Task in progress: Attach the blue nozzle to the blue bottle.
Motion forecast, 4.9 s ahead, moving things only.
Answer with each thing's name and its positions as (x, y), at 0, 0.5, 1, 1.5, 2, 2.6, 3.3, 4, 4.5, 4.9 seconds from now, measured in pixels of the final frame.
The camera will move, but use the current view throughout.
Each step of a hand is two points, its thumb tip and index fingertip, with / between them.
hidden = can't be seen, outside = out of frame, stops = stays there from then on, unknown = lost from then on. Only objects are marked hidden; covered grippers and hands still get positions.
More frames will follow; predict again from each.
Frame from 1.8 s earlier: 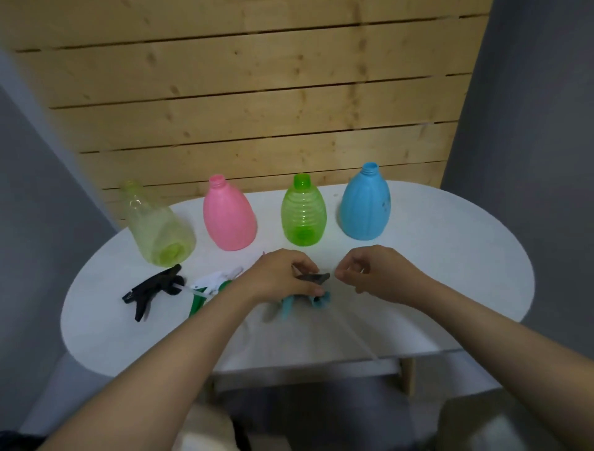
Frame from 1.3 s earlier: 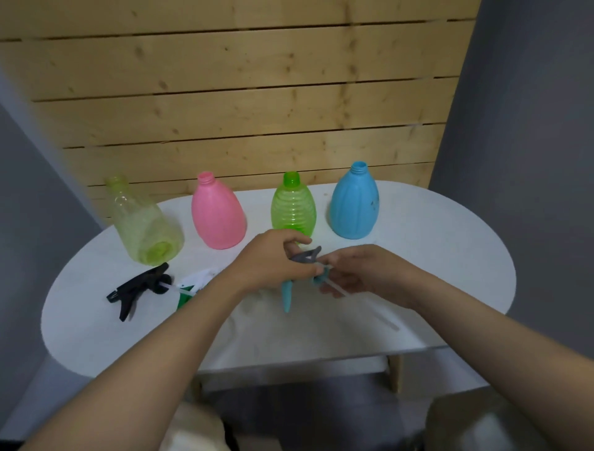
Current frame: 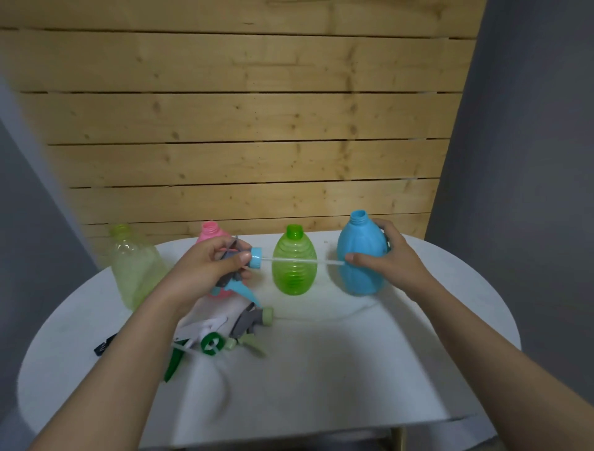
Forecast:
blue plastic bottle: (361, 255) (363, 273) (353, 271) (337, 300) (335, 307) (325, 292) (310, 273) (313, 278) (317, 286) (319, 287)
blue and grey spray nozzle: (232, 265) (225, 265) (231, 266) (265, 282) (257, 292) (244, 298) (228, 288) (234, 290) (235, 296) (240, 290)
left hand: (249, 254)/(253, 250) (244, 251)/(247, 243) (254, 255)/(251, 248) (297, 283)/(293, 267) (286, 293)/(285, 282) (289, 308)/(289, 266) (274, 287)/(272, 258) (275, 295)/(276, 265) (276, 301)/(279, 265) (283, 294)/(281, 254)
right hand: (346, 255)/(365, 222) (350, 291)/(356, 239) (340, 297)/(341, 240) (316, 313)/(314, 269) (322, 279)/(317, 258) (345, 246)/(324, 279) (342, 286)/(333, 234) (338, 279)/(328, 251) (342, 270)/(327, 263) (343, 274)/(330, 253)

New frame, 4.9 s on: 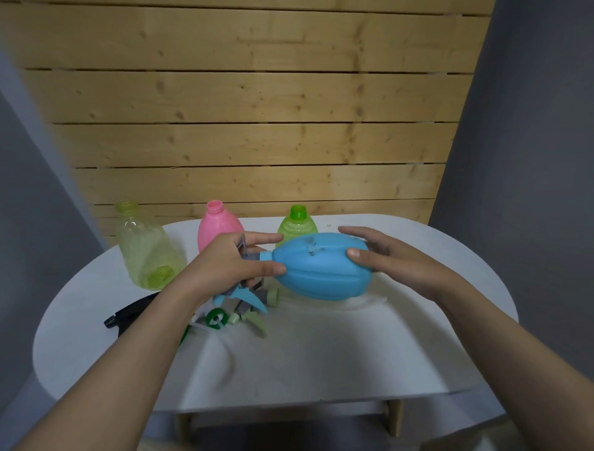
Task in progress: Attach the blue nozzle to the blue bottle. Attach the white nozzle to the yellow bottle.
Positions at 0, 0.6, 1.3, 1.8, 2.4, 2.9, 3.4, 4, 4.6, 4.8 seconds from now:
blue plastic bottle: (322, 266) (375, 250) (375, 241) (375, 235) stops
blue and grey spray nozzle: (245, 264) (331, 193) (379, 186) stops
translucent yellow bottle: (148, 248) (148, 248) (148, 248) (148, 248) (148, 248) (148, 248) (148, 248) (148, 247) (276, 239) (334, 264)
pale green and grey spray nozzle: (251, 302) (251, 302) (251, 302) (251, 302) (256, 301) (207, 285) (34, 317) (22, 325) (96, 303) (135, 289)
left hand: (287, 270)/(285, 232) (309, 218)/(309, 207) (327, 242)/(330, 247) (269, 265)/(279, 265) (276, 309)/(262, 275) (235, 275)/(237, 265) (110, 299)/(109, 286) (97, 303)/(96, 294) (166, 291)/(165, 272) (191, 277)/(187, 262)
right hand: (346, 252)/(333, 233) (363, 256)/(371, 219) (367, 245)/(388, 216) (361, 262)/(376, 256) (300, 293)/(306, 294) (273, 264)/(268, 277) (162, 258)/(179, 246) (126, 261)/(163, 227) (260, 255)/(278, 208) (317, 274)/(324, 230)

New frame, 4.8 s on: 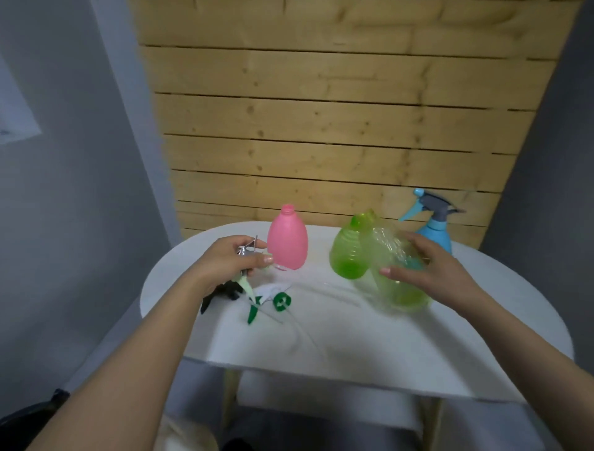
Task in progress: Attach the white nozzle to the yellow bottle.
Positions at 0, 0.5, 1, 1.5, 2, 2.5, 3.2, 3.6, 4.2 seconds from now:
translucent yellow bottle: (393, 265) (413, 268) (411, 267) (413, 266) (407, 267) (390, 275) (389, 293) (385, 298) (370, 268)
pale green and grey spray nozzle: (244, 258) (247, 250) (251, 250) (243, 239) (251, 244) (285, 253) (322, 266) (312, 268) (295, 261)
left hand: (273, 260)/(268, 248) (270, 244)/(266, 233) (274, 246)/(270, 233) (265, 232)/(260, 220) (276, 240)/(269, 227) (311, 253)/(306, 237) (347, 278)/(347, 261) (335, 280)/(335, 266) (319, 270)/(317, 256)
right hand: (378, 271)/(386, 236) (407, 295)/(415, 249) (406, 294)/(412, 246) (408, 291)/(414, 244) (403, 293)/(407, 244) (387, 299)/(388, 249) (380, 303)/(372, 264) (380, 287)/(373, 257) (395, 263)/(390, 244)

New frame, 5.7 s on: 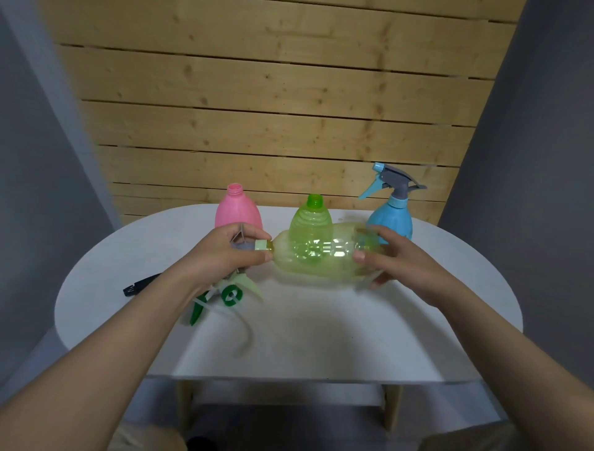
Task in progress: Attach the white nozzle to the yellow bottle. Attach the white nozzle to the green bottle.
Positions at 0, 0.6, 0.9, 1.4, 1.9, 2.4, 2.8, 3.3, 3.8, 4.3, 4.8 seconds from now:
translucent yellow bottle: (327, 250) (330, 265) (328, 255) (330, 259) (296, 220) (180, 200) (176, 218) stops
pale green and grey spray nozzle: (241, 247) (244, 248) (243, 246) (244, 245) (211, 165) (123, 114) (148, 148) (143, 151) stops
white and green spray nozzle: (218, 289) (218, 289) (218, 289) (218, 289) (218, 289) (218, 289) (218, 289) (218, 289) (218, 289) (227, 262) (221, 248)
left hand: (271, 255)/(268, 239) (274, 259)/(272, 242) (273, 254)/(268, 240) (274, 256)/(270, 240) (243, 215)/(236, 227) (200, 196)/(166, 183) (189, 219)/(154, 195) (191, 223)/(138, 200) (244, 283)/(234, 264) (250, 271)/(244, 252) (249, 254)/(235, 225)
right hand: (350, 253)/(351, 229) (359, 236)/(346, 241) (352, 259)/(348, 229) (355, 246)/(347, 248) (314, 233)/(321, 220) (224, 251)/(244, 222) (229, 265)/(236, 245) (237, 275)/(241, 265) (260, 268)/(261, 259) (312, 232)/(327, 225) (296, 232)/(322, 209)

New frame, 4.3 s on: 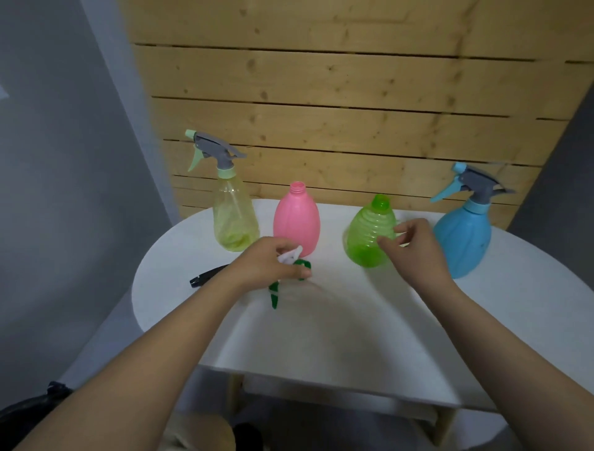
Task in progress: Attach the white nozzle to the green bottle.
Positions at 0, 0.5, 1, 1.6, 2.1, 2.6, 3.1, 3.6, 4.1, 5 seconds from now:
ribbed green bottle: (371, 233) (372, 234) (441, 269) (447, 280) (439, 294) (441, 308) (418, 275) (401, 266) (407, 264) (404, 271)
white and green spray nozzle: (288, 261) (282, 247) (283, 225) (303, 228) (345, 243) (362, 267) (337, 255) (322, 248) (323, 253) (325, 257)
left hand: (313, 273)/(305, 252) (312, 255)/(296, 224) (316, 223)/(297, 191) (337, 231)/(313, 188) (383, 256)/(370, 205) (398, 283)/(389, 267) (368, 261)/(367, 258) (351, 252)/(357, 251) (352, 263)/(353, 251) (355, 266)/(355, 253)
right hand: (377, 236)/(393, 228) (358, 235)/(385, 210) (422, 277)/(430, 229) (430, 295)/(434, 235) (424, 299)/(427, 254) (417, 303)/(406, 268) (426, 278)/(420, 238) (442, 258)/(422, 234) (446, 250)/(421, 240) (445, 251)/(412, 265)

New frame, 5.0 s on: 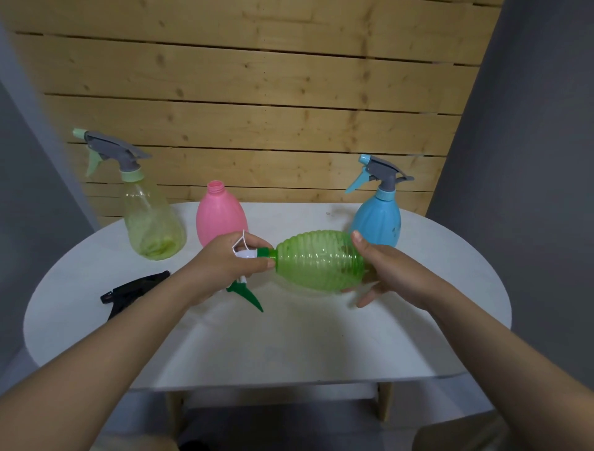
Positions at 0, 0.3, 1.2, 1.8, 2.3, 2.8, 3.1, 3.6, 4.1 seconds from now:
white and green spray nozzle: (244, 256) (239, 251) (234, 245) (239, 257) (239, 259) (239, 254) (243, 260) (244, 253) (236, 250)
left hand: (274, 261)/(273, 249) (270, 257)/(269, 245) (268, 247)/(265, 237) (266, 265)/(267, 250) (265, 266)/(267, 253) (268, 264)/(267, 249) (274, 269)/(274, 251) (273, 266)/(270, 247) (264, 258)/(261, 243)
right hand: (349, 237)/(332, 254) (342, 254)/(337, 237) (336, 272)/(333, 235) (336, 259)/(331, 240) (338, 260)/(329, 238) (339, 263)/(332, 230) (343, 239)/(328, 266) (343, 237)/(331, 253) (337, 263)/(330, 242)

